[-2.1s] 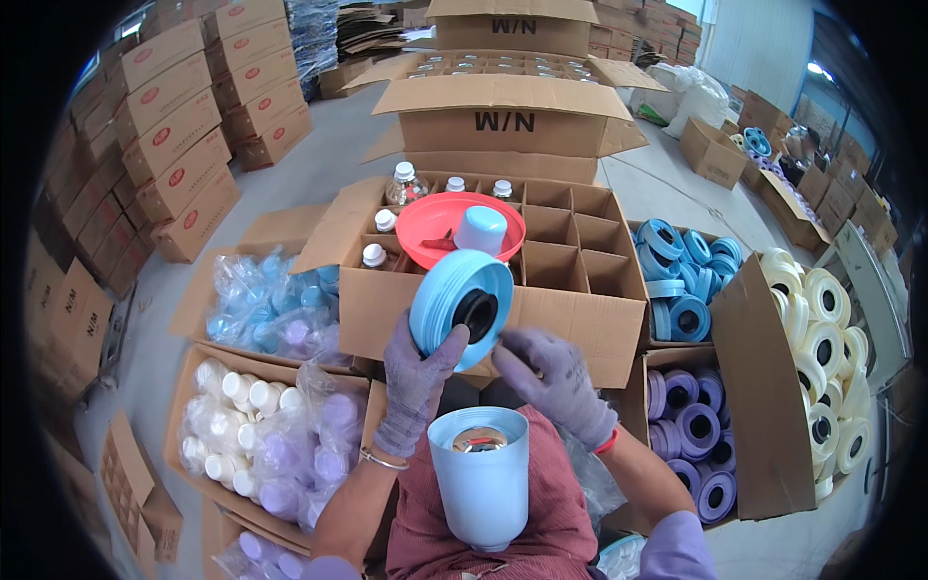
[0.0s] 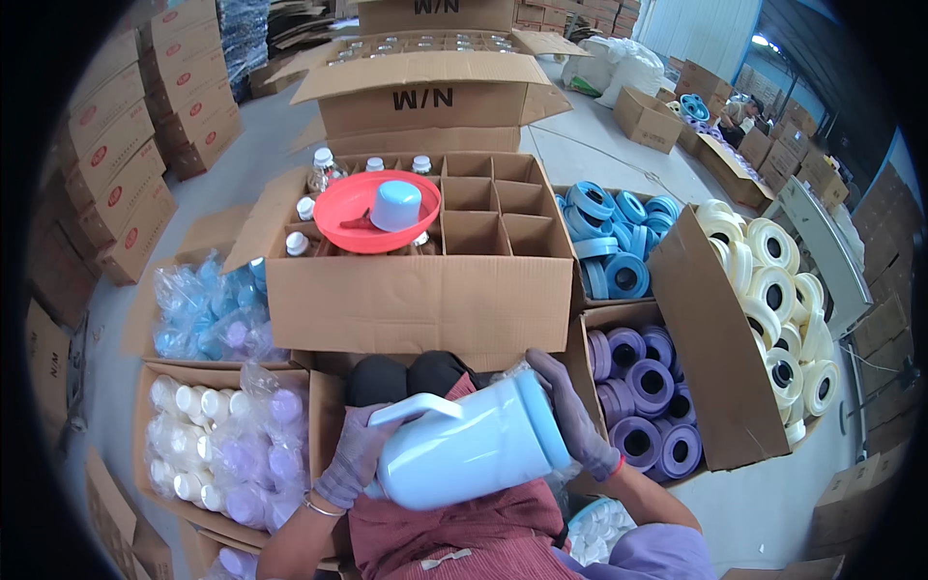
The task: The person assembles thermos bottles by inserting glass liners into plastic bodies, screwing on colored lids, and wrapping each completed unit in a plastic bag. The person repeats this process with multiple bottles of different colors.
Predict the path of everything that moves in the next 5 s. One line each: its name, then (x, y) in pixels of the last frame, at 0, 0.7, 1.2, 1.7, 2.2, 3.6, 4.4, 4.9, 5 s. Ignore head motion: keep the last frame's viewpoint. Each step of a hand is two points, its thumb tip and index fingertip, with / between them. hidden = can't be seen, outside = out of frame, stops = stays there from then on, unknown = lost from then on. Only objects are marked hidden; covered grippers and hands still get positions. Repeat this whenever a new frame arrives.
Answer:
light blue thermos body: (461, 449) (426, 423) (384, 392) (303, 351) (255, 266) (328, 430) (339, 452) (336, 415) (326, 405)
blue thermos base lid with black center: (542, 419) (507, 381) (475, 357) (360, 300) (210, 230) (379, 388) (403, 424) (415, 399) (404, 434)
light blue cup cap: (396, 204) (396, 204) (396, 204) (396, 204) (343, 319) hidden hidden hidden hidden
red two-pronged wrench: (358, 223) (358, 223) (358, 223) (358, 223) (358, 223) (379, 215) (416, 301) (453, 379) (459, 373)
left hand: (423, 433)/(430, 417) (381, 408)/(392, 392) (351, 403)/(355, 386) (269, 375)/(273, 363) (266, 327)/(279, 302) (295, 414)/(307, 414) (324, 400)/(341, 412) (282, 371)/(282, 366) (288, 354)/(282, 346)
right hand: (550, 393)/(525, 372) (509, 353)/(482, 330) (458, 317)/(428, 316) (340, 281)/(331, 244) (347, 345)/(332, 302) (385, 225)/(386, 211) (426, 420)/(408, 417) (426, 391)/(437, 399) (452, 370)/(458, 365)

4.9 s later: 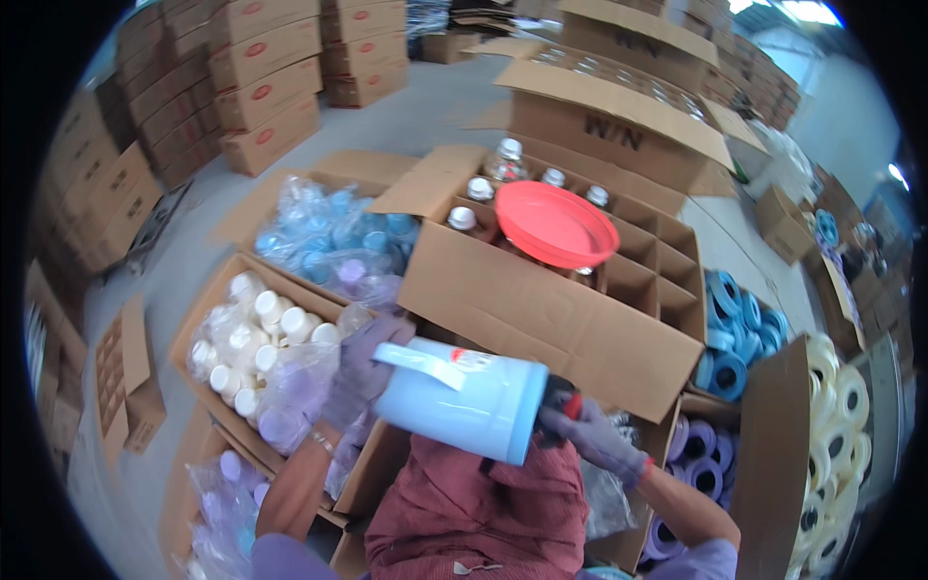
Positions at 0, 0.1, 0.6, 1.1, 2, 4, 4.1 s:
light blue thermos body: (452, 402) (450, 389) (462, 449) (462, 449) (462, 449) (374, 517) (347, 531)
blue thermos base lid with black center: (528, 415) (502, 442) hidden hidden hidden hidden hidden
light blue cup cap: hidden hidden (466, 386) (466, 386) (466, 386) (278, 477) (245, 512)
red two-pronged wrench: (570, 410) (579, 408) (566, 241) (554, 237) stops
clear plastic bag: hidden hidden hidden (335, 245) (337, 166) (369, 504) (342, 519)
left hand: (406, 334)/(407, 329) (421, 321)/(417, 310) (457, 425)/(472, 405) (361, 251)/(354, 252) (346, 232)/(323, 184) (348, 513)/(349, 492) (320, 537)/(325, 521)
right hand: (541, 412)/(543, 422) (575, 403)/(580, 400) (577, 245)/(580, 235) (538, 329)/(529, 323) (397, 217)/(404, 213) (499, 538)/(499, 529) (454, 533)/(453, 524)

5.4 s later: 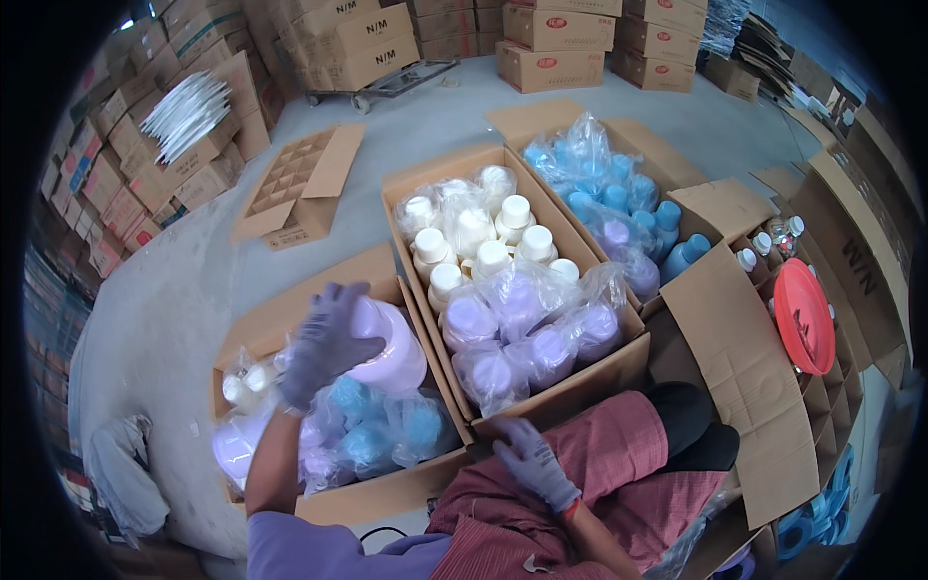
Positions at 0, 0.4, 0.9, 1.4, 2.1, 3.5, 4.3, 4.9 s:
red round tray: (805, 318) (805, 318) (805, 318) (830, 374) (832, 410) stops
lavender thermos body: (389, 352) (704, 395) (698, 458) (727, 434) (727, 434) (699, 437) (711, 428) (677, 500)
lavender cup cap: (348, 316) (581, 428) (791, 314) (834, 410) stops
silver glass liner with white stopper: hidden hidden hidden hidden (831, 337) (724, 438) (709, 504) (682, 470)
left hand: (375, 347)/(359, 288) (588, 439)/(589, 382) (793, 331)/(814, 293) (788, 393)/(803, 387) (773, 325)/(770, 344) (665, 397)/(676, 381) (647, 324)/(656, 325) (668, 471)/(685, 466)
right hand: (497, 446)/(493, 421) (767, 425)/(775, 399) (722, 466)/(725, 452) (815, 347)/(827, 320) (819, 333)/(836, 316) (707, 478)/(769, 396) (695, 505)/(763, 480) (776, 527)/(782, 524)

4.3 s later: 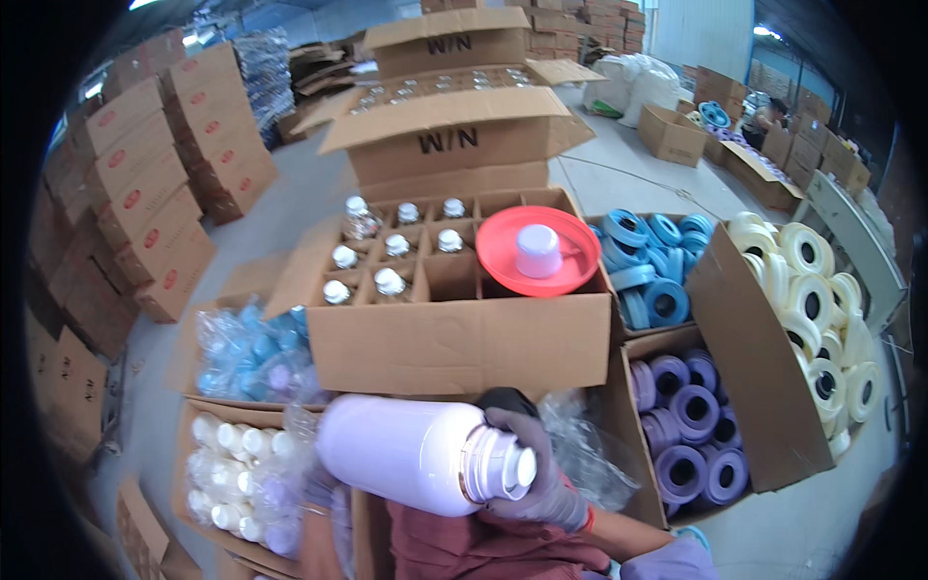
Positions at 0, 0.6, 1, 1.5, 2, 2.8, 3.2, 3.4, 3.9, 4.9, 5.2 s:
lavender thermos body: (409, 454) (480, 499) (483, 488) (489, 489) (481, 496) (471, 516) (470, 513) (470, 516) (484, 531) (510, 503) (506, 483)
silver glass liner with white stopper: (510, 465) (468, 469) (474, 472) (476, 467) (475, 467) (461, 467) hidden hidden hidden hidden hidden
lavender thermos base lid with black center: hidden hidden hidden hidden (703, 422) (462, 358) (463, 441) (465, 452) (520, 480) (608, 479) (607, 457)
left hand: (329, 430)/(344, 415) (464, 480)/(476, 457) (476, 480)/(481, 454) (477, 473)/(481, 454) (472, 471)/(477, 454) (475, 417)/(436, 349) (443, 486)/(456, 435) (451, 497)/(460, 449) (478, 445)/(484, 419) (470, 498)/(477, 483) (476, 491)/(489, 476)
right hand: (478, 499)/(499, 420) (640, 335)/(643, 325) (641, 326)/(651, 314) (635, 326)/(647, 309) (681, 418)/(686, 401) (465, 382)/(468, 351) (497, 405)/(478, 403) (486, 425)/(465, 422) (562, 495)/(547, 473) (594, 454)/(590, 420) (609, 405)/(573, 405)

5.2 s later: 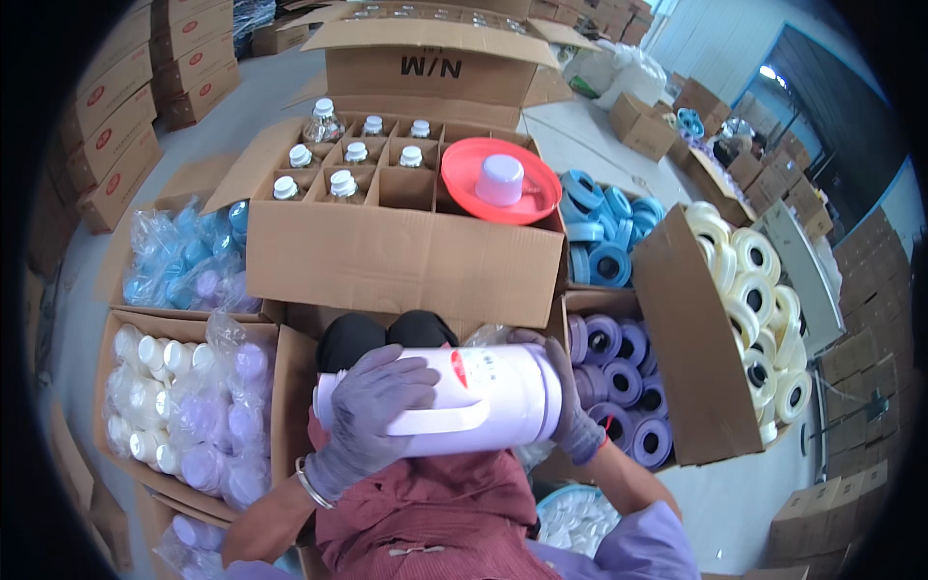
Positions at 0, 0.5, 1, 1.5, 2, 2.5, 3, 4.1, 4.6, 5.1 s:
lavender thermos body: (447, 402) (447, 416) (456, 410) (436, 445) (471, 424) (409, 478) (420, 463) (402, 464) (299, 331) (352, 383)
lavender cup cap: (499, 180) (499, 180) (499, 180) (499, 180) (499, 180) (499, 180) (499, 180) (499, 180) (490, 172) (452, 240)
lavender thermos base lid with black center: (544, 393) (535, 390) (545, 396) (516, 400) (531, 382) (450, 430) (465, 404) (422, 396) (242, 324) (332, 462)
left hand: (410, 411)/(427, 393) (386, 376)/(400, 383) (417, 419)/(430, 404) (383, 409)/(392, 406) (414, 446)/(416, 424) (395, 500)/(398, 414) (432, 488)/(397, 417) (383, 476)/(364, 440) (276, 369)/(280, 376) (329, 398)/(325, 358)
right hand: (552, 338)/(511, 336) (557, 361)/(511, 313) (545, 347)/(515, 345) (525, 436)/(489, 350) (516, 344)/(493, 354) (502, 506)/(418, 465) (444, 406)/(428, 366) (417, 425)/(385, 384) (475, 180)/(489, 138) (397, 271)/(374, 289)

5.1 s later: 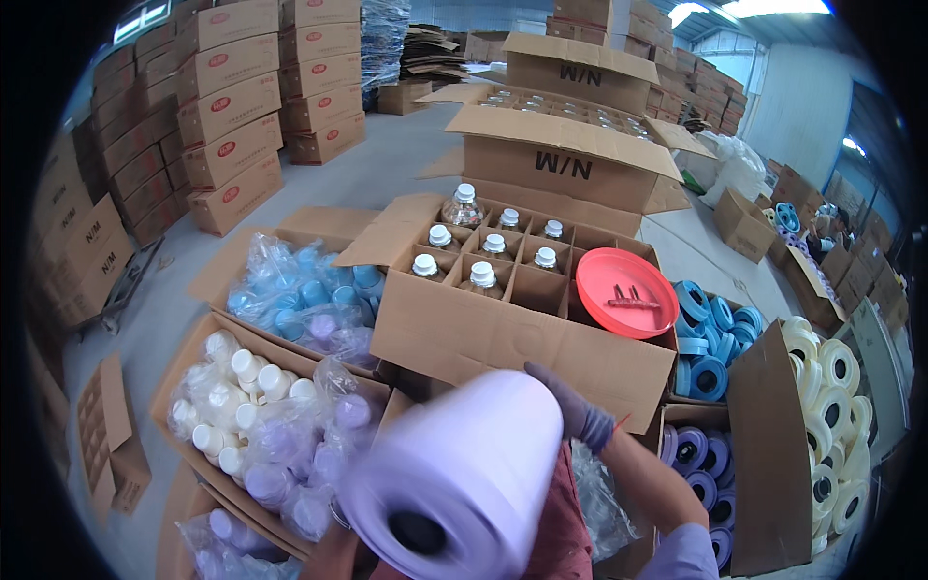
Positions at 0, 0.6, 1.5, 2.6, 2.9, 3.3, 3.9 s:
lavender thermos body: (467, 464) (483, 518) hidden hidden hidden (486, 490) (486, 490)
lavender cup cap: (578, 350) (504, 451) hidden hidden hidden (502, 442) (502, 442)
clear plastic bag: hidden hidden hidden (252, 328) (246, 301) (305, 225) (460, 273)
left hand: (437, 471)/(441, 435) (362, 430)/(356, 409) (271, 346)/(265, 340) (263, 335)/(263, 334) (225, 298)/(230, 293) (233, 198)/(266, 182) (404, 359)/(385, 301)
right hand: (526, 371)/(498, 381) (504, 435)/(491, 423) (542, 437)/(524, 442) (522, 421)/(506, 427) (520, 403)/(498, 422) (464, 387)/(462, 326) (457, 308)/(452, 306)

